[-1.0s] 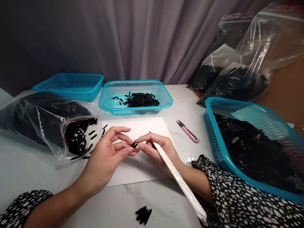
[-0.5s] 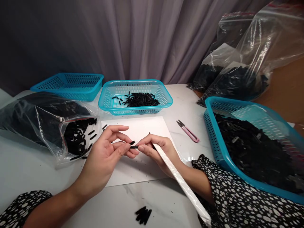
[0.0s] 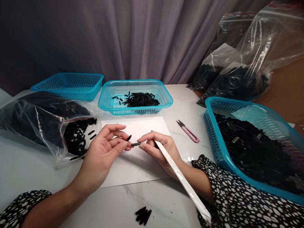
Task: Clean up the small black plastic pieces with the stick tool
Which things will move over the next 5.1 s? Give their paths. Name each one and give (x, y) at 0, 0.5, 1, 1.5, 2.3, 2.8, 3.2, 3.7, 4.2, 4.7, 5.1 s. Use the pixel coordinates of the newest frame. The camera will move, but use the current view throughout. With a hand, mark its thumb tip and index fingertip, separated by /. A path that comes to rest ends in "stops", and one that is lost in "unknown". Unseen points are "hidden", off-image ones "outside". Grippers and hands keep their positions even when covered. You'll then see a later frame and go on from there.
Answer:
long white stick tool: (181, 178) (180, 181) (176, 182) (173, 182) (218, 199) (203, 211) (203, 211) (190, 220) (217, 202) (204, 208) (202, 211)
small black plastic piece: (135, 144) (135, 146) (135, 147) (133, 144) (132, 152) (139, 162) (139, 164) (142, 168) (140, 160) (140, 161) (140, 163)
small black plastic piece: (129, 138) (132, 139) (132, 141) (134, 145) (137, 152) stops
left hand: (128, 139)/(126, 128) (130, 139)/(127, 131) (131, 143)/(130, 138) (136, 143)/(135, 141) (133, 148)/(129, 151) (137, 156)/(138, 161) (136, 158)/(138, 163) (144, 158)/(137, 166) (141, 157)/(136, 161) (135, 155)/(136, 161) (138, 156)/(138, 162)
right hand: (138, 145)/(137, 143) (137, 147)/(136, 145) (137, 149)/(137, 149) (137, 147)/(137, 145) (152, 142)/(133, 137) (151, 174)/(148, 177) (150, 174)/(148, 177) (154, 179)/(149, 185) (159, 152)/(161, 159) (151, 171)/(150, 176) (151, 173)/(147, 176)

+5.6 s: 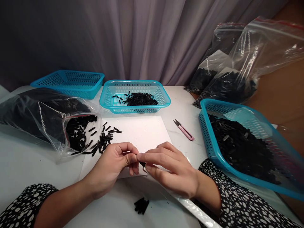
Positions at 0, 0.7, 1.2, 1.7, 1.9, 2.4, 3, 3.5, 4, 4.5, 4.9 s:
long white stick tool: (186, 203) (209, 173) (161, 171) (169, 164) (164, 170) (169, 170) (173, 171) (161, 171) (167, 175) (169, 174) (171, 172)
small black plastic piece: (142, 163) (139, 153) hidden hidden hidden hidden hidden hidden hidden hidden hidden
small black plastic piece: (137, 146) (137, 146) (137, 146) (130, 140) (133, 144) (135, 141) (136, 141) (136, 141) (135, 141) (136, 140) (139, 138)
small black plastic piece: hidden hidden hidden hidden hidden hidden (118, 134) (127, 146) (123, 149) (125, 144) (127, 141)
left hand: (145, 152)/(138, 161) (138, 149)/(136, 153) (133, 141)/(134, 143) (127, 141)/(123, 144) (127, 144)/(124, 151) (117, 134)/(122, 134) (114, 132)/(123, 134) (135, 136)/(128, 136) (127, 134)/(132, 140) (133, 137)/(132, 149) (131, 136)/(132, 133)
right hand: (150, 164)/(139, 169) (164, 135)/(158, 134) (142, 135)/(140, 142) (139, 136)/(134, 133) (134, 144)/(131, 141) (136, 141)/(136, 143) (138, 139)/(138, 144) (130, 146)/(130, 140) (136, 143)/(137, 142) (138, 142)/(139, 143) (140, 138)/(143, 144)

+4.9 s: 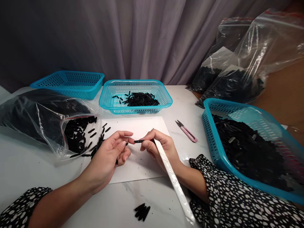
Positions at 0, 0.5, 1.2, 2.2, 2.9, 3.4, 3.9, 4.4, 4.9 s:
long white stick tool: (173, 178) (180, 173) (165, 183) (169, 182) (171, 181) (169, 182) (171, 181) (174, 180) (187, 170)
small black plastic piece: (126, 144) (124, 147) (134, 146) (137, 143) (137, 145) (137, 145) (136, 145) (137, 142) (142, 139)
small black plastic piece: (117, 162) hidden hidden hidden hidden hidden hidden (129, 139) (132, 142)
left hand: (131, 139)/(132, 135) (130, 132)/(124, 143) (133, 136)/(130, 136) (134, 142)/(135, 147) (135, 145)/(135, 147) (135, 146)/(133, 151) (131, 143)/(133, 150) (129, 137)/(126, 132) (129, 142)/(122, 137)
right hand: (140, 140)/(144, 146) (142, 138)/(146, 143) (134, 147)/(132, 146) (138, 145)/(135, 141) (138, 145)/(135, 140) (138, 145)/(135, 142) (138, 146)/(135, 144) (139, 143)/(137, 143) (146, 135)/(143, 141)

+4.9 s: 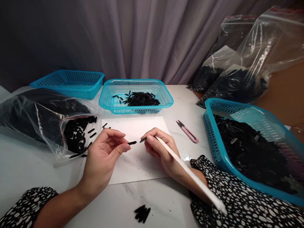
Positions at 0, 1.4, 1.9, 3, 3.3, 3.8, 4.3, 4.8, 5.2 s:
long white stick tool: (189, 172) (176, 183) (182, 182) (173, 186) (171, 185) (164, 213) (165, 183) (168, 184) (178, 185)
small black plastic piece: (132, 142) (134, 146) (135, 146) (133, 152) (133, 152) (131, 220) (133, 215) stops
left hand: (129, 142)/(123, 137) (137, 149)/(129, 143) (135, 147)/(133, 145) (137, 151)/(133, 152) (135, 152)/(133, 155) (111, 131)/(113, 134) (128, 146)/(128, 152) (117, 142)/(118, 140) (113, 144)/(112, 150)
right hand: (146, 136)/(143, 142) (137, 148)/(139, 150) (138, 146)/(142, 152) (136, 154)/(139, 157) (135, 155)/(138, 157) (134, 216)/(135, 225) (137, 146)/(132, 142) (136, 146)/(133, 144) (137, 147)/(137, 148)

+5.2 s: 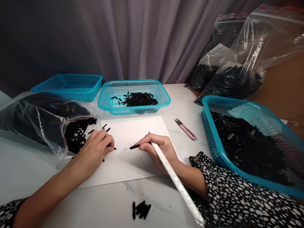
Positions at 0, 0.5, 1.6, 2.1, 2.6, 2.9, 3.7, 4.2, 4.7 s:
long white stick tool: (176, 181) (182, 178) (175, 185) (171, 184) (172, 183) (178, 179) (176, 173) (177, 174) (181, 179)
small black plastic piece: hidden hidden (117, 140) (122, 143) (125, 142) (128, 144) (124, 155) (127, 149) (131, 151)
left hand: (113, 144)/(112, 150) (109, 135)/(110, 142) (118, 136)/(119, 126) (123, 138)/(122, 141) (124, 143)/(123, 143) (126, 146)/(124, 148) (127, 144)/(123, 146) (126, 148)/(130, 145) (123, 151)/(127, 155)
right hand: (136, 146)/(136, 147) (137, 143)/(142, 149) (133, 148)/(132, 150) (134, 148)/(131, 145) (135, 148)/(130, 145) (138, 146)/(137, 146) (136, 143)/(135, 146) (136, 144)/(135, 147) (134, 149)/(138, 155)

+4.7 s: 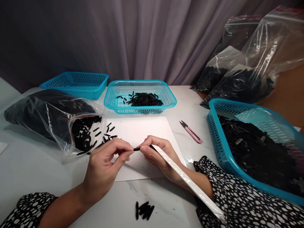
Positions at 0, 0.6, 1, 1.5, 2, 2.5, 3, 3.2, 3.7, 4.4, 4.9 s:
long white stick tool: (187, 181) (180, 184) (174, 186) (175, 189) (178, 185) (187, 181) (190, 163) (183, 183) (181, 183) (189, 169) (180, 182)
small black plastic piece: (136, 149) (137, 152) (137, 154) (137, 159) (139, 155) (142, 146) hidden hidden hidden hidden hidden
small black plastic piece: hidden hidden hidden hidden hidden (130, 150) (132, 153) (133, 154) (135, 151) (139, 146) hidden
small black plastic piece: hidden hidden hidden hidden hidden hidden hidden hidden hidden (112, 143) (134, 153)
left hand: (128, 149)/(132, 153) (134, 153)/(133, 158) (128, 151)/(133, 161) (123, 155)/(131, 164) (122, 156)/(128, 167) (135, 148)/(130, 151) (135, 154)/(130, 154) (136, 154)/(130, 157) (121, 142)/(126, 146) (111, 142)/(113, 146) (136, 148)/(140, 160)
right hand: (139, 147)/(143, 154) (139, 149)/(139, 152) (139, 151)/(138, 155) (140, 156)/(138, 161) (141, 151)/(140, 155) (145, 142)/(147, 149) (146, 140)/(147, 150) (136, 156)/(135, 150) (139, 149)/(142, 153) (144, 142)/(149, 150) (137, 148)/(143, 155)

